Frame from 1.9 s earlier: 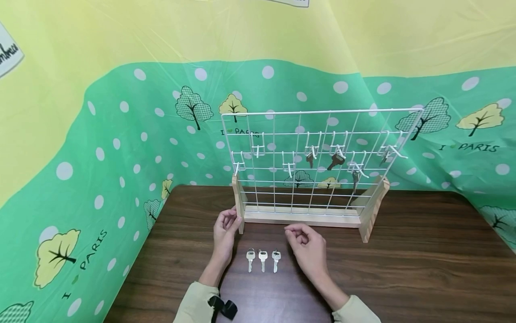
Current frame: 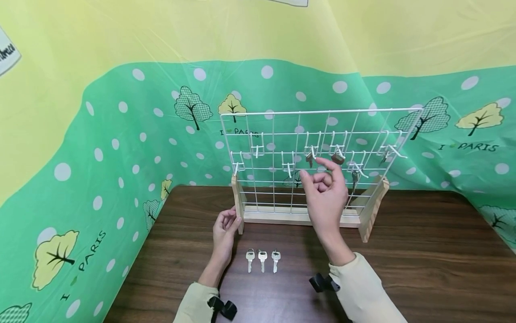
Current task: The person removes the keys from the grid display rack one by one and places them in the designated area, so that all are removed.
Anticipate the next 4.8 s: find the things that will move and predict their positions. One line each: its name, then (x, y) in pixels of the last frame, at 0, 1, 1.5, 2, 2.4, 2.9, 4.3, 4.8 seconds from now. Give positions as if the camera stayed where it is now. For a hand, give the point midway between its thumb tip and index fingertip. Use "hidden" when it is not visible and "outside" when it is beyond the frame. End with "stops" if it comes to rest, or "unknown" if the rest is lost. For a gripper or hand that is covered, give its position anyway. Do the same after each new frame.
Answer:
silver key with small ring: (310, 159) (310, 159) (308, 160) (305, 165) (306, 167) (310, 172) (311, 196) (304, 212)
right hand: (316, 166) (317, 158) (317, 160) (315, 162) (317, 165) (319, 170) (325, 193) (317, 210)

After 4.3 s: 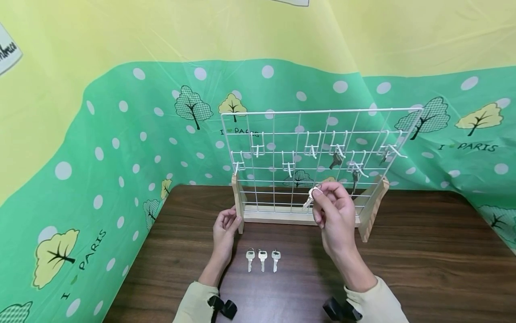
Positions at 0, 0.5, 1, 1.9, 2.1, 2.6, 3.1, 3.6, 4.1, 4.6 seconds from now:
silver key with small ring: (311, 196) (304, 211) (303, 226) (293, 248) (291, 253) (290, 257) stops
right hand: (326, 192) (317, 210) (315, 224) (304, 245) (302, 250) (300, 253) (300, 255) (300, 255) (300, 254) (301, 249)

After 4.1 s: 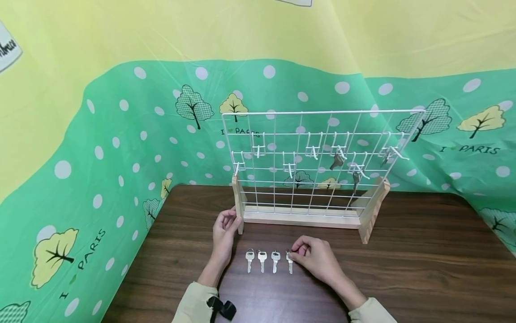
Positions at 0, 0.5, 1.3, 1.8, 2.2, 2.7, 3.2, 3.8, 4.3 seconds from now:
right hand: (300, 255) (301, 250) (303, 242) (312, 226) (319, 213) (331, 196) (352, 172) (343, 161) (344, 162)

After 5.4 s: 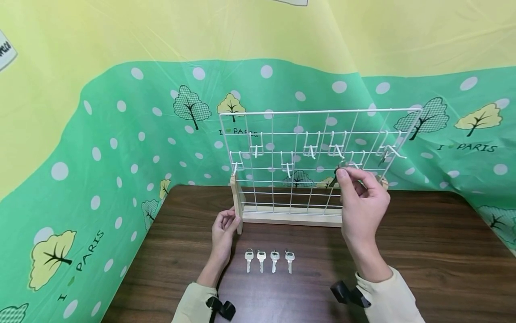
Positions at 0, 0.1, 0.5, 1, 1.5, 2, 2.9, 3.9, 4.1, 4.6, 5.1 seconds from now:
silver key with small ring: (337, 175) (335, 178) (330, 190) (323, 203) (317, 214) (311, 227) (308, 240) (304, 257) (304, 260) stops
right hand: (348, 170) (347, 173) (338, 185) (333, 196) (330, 208) (324, 222) (320, 235) (315, 253) stops

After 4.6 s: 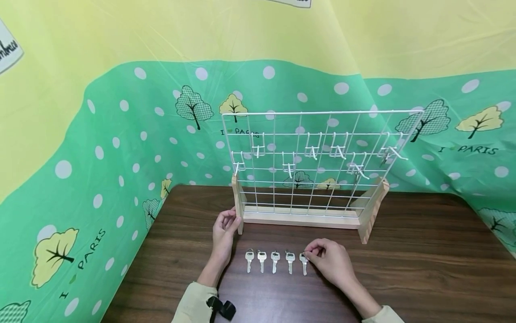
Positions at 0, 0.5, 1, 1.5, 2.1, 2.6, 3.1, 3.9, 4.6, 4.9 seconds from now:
right hand: (315, 255) (315, 254) (319, 251) (327, 235) (340, 220) (361, 198) (371, 179) (365, 177) (369, 181) (372, 183)

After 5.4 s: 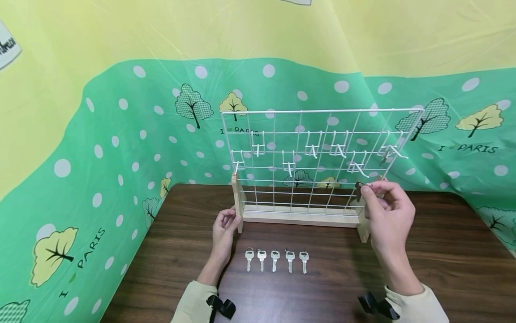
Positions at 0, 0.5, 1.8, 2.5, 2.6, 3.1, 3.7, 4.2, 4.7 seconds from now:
silver key with small ring: (358, 189) (353, 203) (333, 244) (322, 257) (321, 258) stops
right hand: (375, 187) (368, 200) (343, 239) (333, 251) (332, 253) stops

